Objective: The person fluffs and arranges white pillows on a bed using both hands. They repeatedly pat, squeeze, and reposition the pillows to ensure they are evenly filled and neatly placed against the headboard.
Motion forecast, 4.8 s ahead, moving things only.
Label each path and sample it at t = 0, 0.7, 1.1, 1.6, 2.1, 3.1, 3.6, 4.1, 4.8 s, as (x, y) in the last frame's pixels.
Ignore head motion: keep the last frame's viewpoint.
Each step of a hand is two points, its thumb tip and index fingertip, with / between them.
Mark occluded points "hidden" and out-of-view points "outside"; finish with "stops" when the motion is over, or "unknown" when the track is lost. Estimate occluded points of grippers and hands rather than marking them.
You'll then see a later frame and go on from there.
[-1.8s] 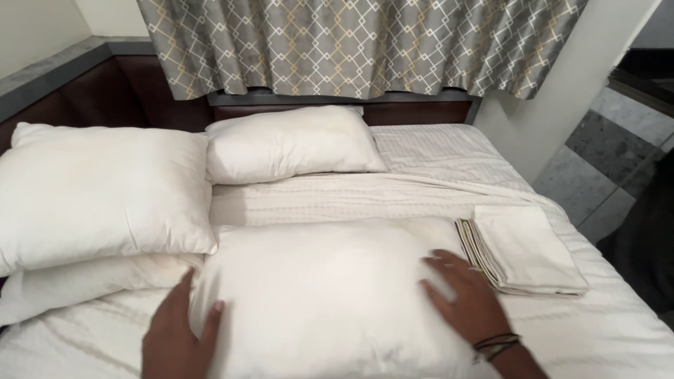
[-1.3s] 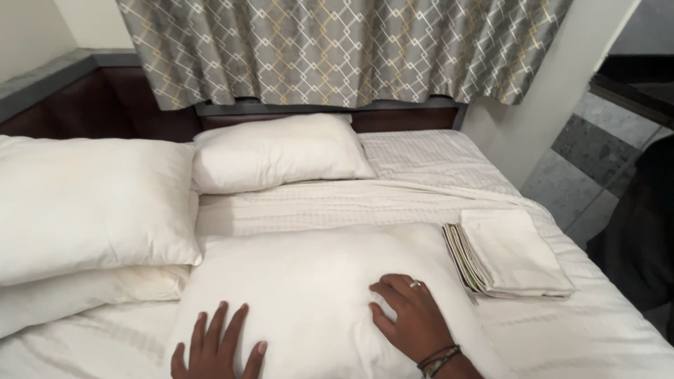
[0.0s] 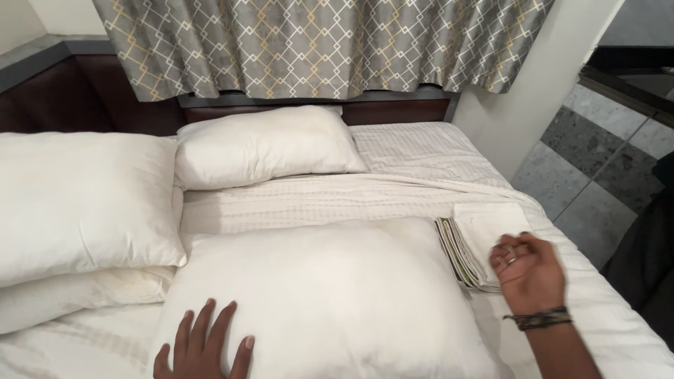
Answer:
white pillow: (321, 305) (313, 295) (309, 294) (308, 292) (307, 294) (309, 292) (336, 294) (317, 278) (327, 298)
right hand: (536, 238)/(527, 237) (380, 285)/(378, 246) (387, 265)/(373, 242) (391, 272)/(386, 244) (388, 275)/(395, 243) (423, 252)/(412, 242) (457, 270)/(459, 273) (466, 257)/(461, 251) (401, 279)/(409, 247)

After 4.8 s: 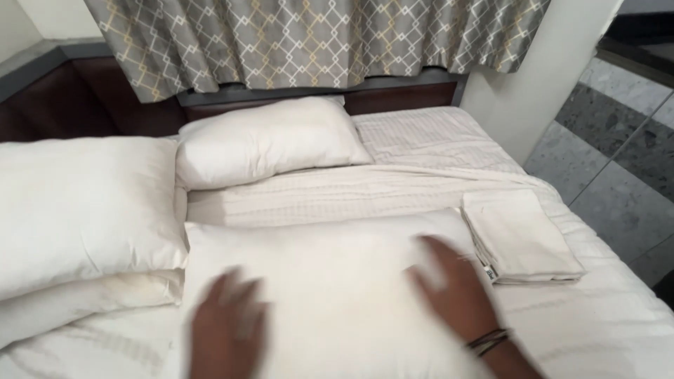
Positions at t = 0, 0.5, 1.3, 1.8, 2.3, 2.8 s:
white pillow: (337, 298) (340, 316) (346, 313) (344, 306) (347, 308) (334, 286)
left hand: (264, 309)/(254, 284) (261, 309)/(237, 276) (187, 349)/(176, 340) (195, 315)/(187, 311) (193, 317)/(178, 306) (349, 281)/(339, 254)
right hand: (413, 276)/(420, 243) (387, 290)/(395, 252) (457, 251)/(469, 244) (472, 242)/(462, 238) (457, 247)/(472, 236) (354, 274)/(346, 247)

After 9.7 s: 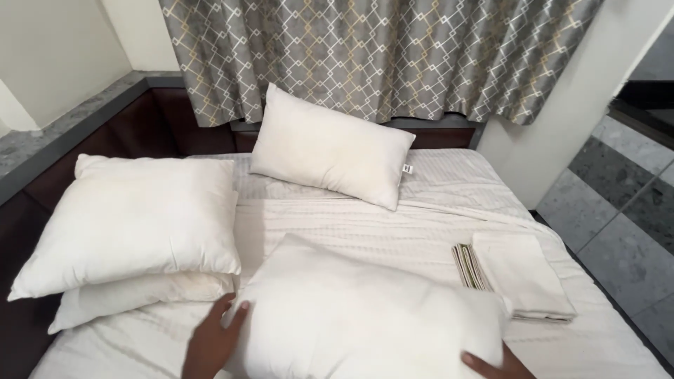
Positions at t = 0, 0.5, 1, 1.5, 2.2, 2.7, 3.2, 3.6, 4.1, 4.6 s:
white pillow: (369, 318) (347, 312) (349, 310) (336, 308) (341, 309) (340, 293) (340, 301) (337, 310) (341, 317) (341, 301)
left hand: (246, 309)/(233, 300) (216, 329)/(209, 320) (352, 321)/(347, 288) (230, 304)/(216, 289) (308, 330)/(303, 305) (311, 324)/(304, 305) (307, 324)/(302, 304) (305, 324)/(300, 303) outside/(299, 312) (266, 351)/(291, 301)

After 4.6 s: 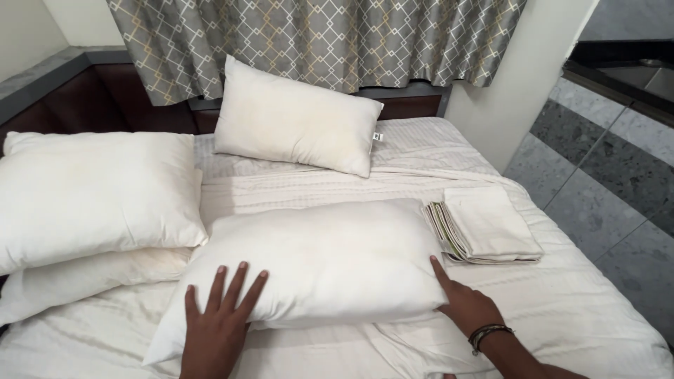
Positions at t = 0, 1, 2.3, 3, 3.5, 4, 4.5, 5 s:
white pillow: (316, 266) (313, 274) (318, 276) (312, 283) (328, 279) (322, 276) (328, 291) (315, 286)
left hand: (242, 323)/(264, 270) (294, 320)/(287, 283) (326, 301)/(330, 281) (320, 316)/(329, 292) (348, 287)/(348, 259) (225, 279)/(196, 266) (206, 296)/(203, 310) (171, 316)/(175, 290)
right hand: (439, 314)/(434, 256) (322, 332)/(321, 283) (382, 307)/(407, 244) (383, 306)/(404, 246) (369, 295)/(373, 252) (413, 251)/(437, 239) (439, 248)/(444, 255) (469, 249)/(462, 233)

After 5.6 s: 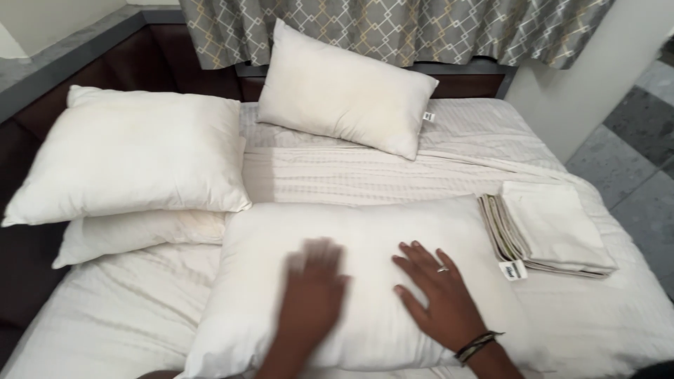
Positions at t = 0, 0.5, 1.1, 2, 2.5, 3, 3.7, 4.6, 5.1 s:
white pillow: (356, 286) (353, 285) (360, 279) (341, 212) (338, 229) (333, 232) (340, 240) (348, 244) (339, 232)
left hand: (343, 281)/(333, 250) (286, 250)/(269, 225) (256, 258)/(228, 234) (248, 143)/(232, 117) unknown
right hand: (406, 285)/(405, 258) (396, 282)/(396, 243) (443, 263)/(460, 237) (457, 287)/(453, 299) (424, 263)/(451, 242) (423, 281)/(417, 277) (380, 302)/(385, 284) (428, 261)/(436, 243) (345, 262)/(340, 230)

